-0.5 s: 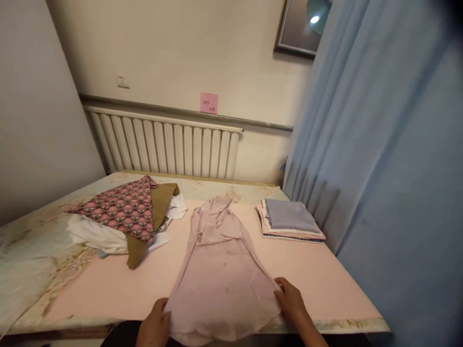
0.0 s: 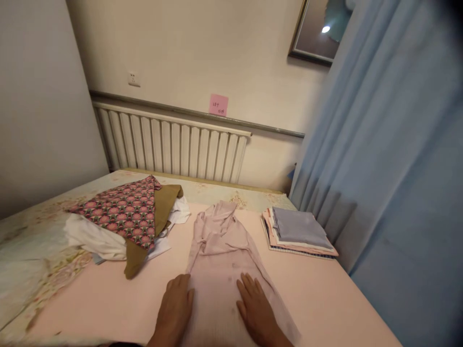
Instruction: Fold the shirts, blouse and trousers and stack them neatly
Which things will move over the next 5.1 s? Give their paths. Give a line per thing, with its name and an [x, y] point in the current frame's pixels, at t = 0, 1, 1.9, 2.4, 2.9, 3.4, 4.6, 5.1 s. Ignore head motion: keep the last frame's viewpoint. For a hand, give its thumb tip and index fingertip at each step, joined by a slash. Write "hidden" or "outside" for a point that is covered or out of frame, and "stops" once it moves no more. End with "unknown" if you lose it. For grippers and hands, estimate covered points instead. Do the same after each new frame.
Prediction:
pale pink button-up shirt: [223, 272] [220, 265] [215, 271] [218, 274] [220, 270] [221, 264] [214, 260] [218, 257]
left hand: [188, 288]/[191, 282] [190, 257]/[194, 257] stops
right hand: [244, 300]/[237, 281] [245, 298]/[238, 283] [226, 238]/[224, 241] [238, 246]/[238, 247] [228, 226]/[232, 225] [257, 194]/[258, 196] [186, 223]/[182, 223] [223, 212]/[220, 212]

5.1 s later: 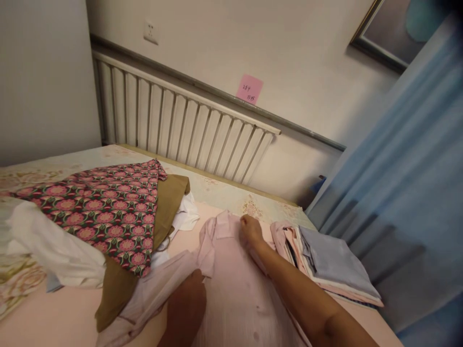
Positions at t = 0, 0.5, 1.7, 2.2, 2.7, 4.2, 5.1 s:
pale pink button-up shirt: [237, 291] [235, 289] [236, 291] [236, 290] [237, 290] [230, 292] [228, 306]

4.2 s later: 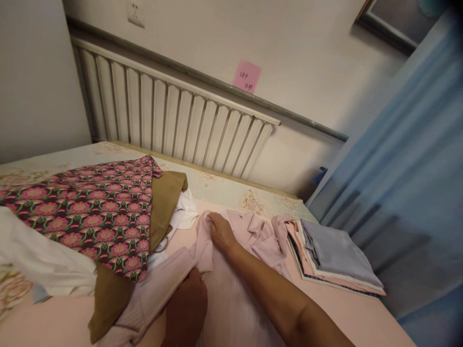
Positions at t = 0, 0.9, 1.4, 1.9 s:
pale pink button-up shirt: [233, 291] [231, 305] [233, 305] [236, 308]
right hand: [213, 222]/[206, 215] [218, 254]/[218, 239] [161, 316]/[158, 300] [218, 207]/[211, 206]

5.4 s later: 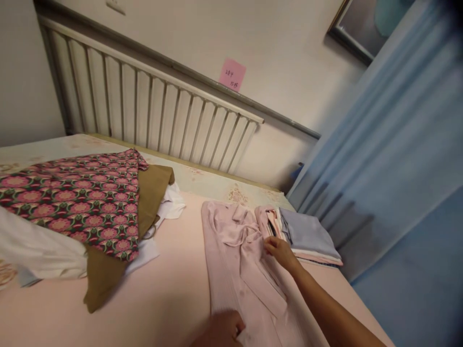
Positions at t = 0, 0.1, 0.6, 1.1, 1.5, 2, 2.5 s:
pale pink button-up shirt: [237, 281] [238, 280] [240, 280] [244, 280] [245, 282] [245, 286] [244, 281]
right hand: [266, 245]/[264, 248] [271, 261]/[269, 264] [266, 276]/[268, 279] [321, 249]/[317, 249] [339, 241]/[330, 237] [338, 244]/[327, 241] outside

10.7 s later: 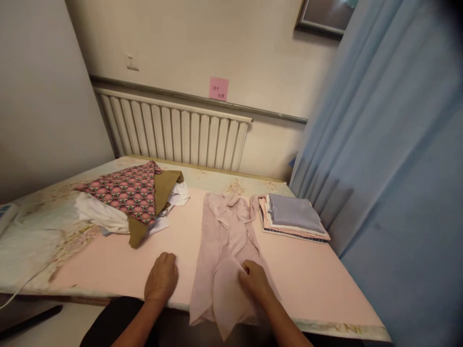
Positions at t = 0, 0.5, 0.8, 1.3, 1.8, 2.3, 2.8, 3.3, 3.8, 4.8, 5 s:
left hand: [172, 263]/[176, 263] [172, 262]/[176, 263] [173, 261]/[175, 263] [173, 262]/[175, 263] [174, 261]/[176, 261] [174, 261]/[176, 262] [173, 263]/[176, 263] [173, 262]/[176, 263] [173, 262]/[176, 263] [219, 278]/[225, 281] [221, 273]/[223, 278]
right hand: [245, 272]/[245, 276] [284, 273]/[283, 276] [285, 278]/[285, 283] [299, 269]/[297, 270] [282, 280]/[279, 276] [276, 278]/[270, 276] [272, 256]/[267, 259] [251, 248]/[248, 255] [228, 290]/[228, 290] [234, 307]/[227, 304] [247, 322]/[239, 319]

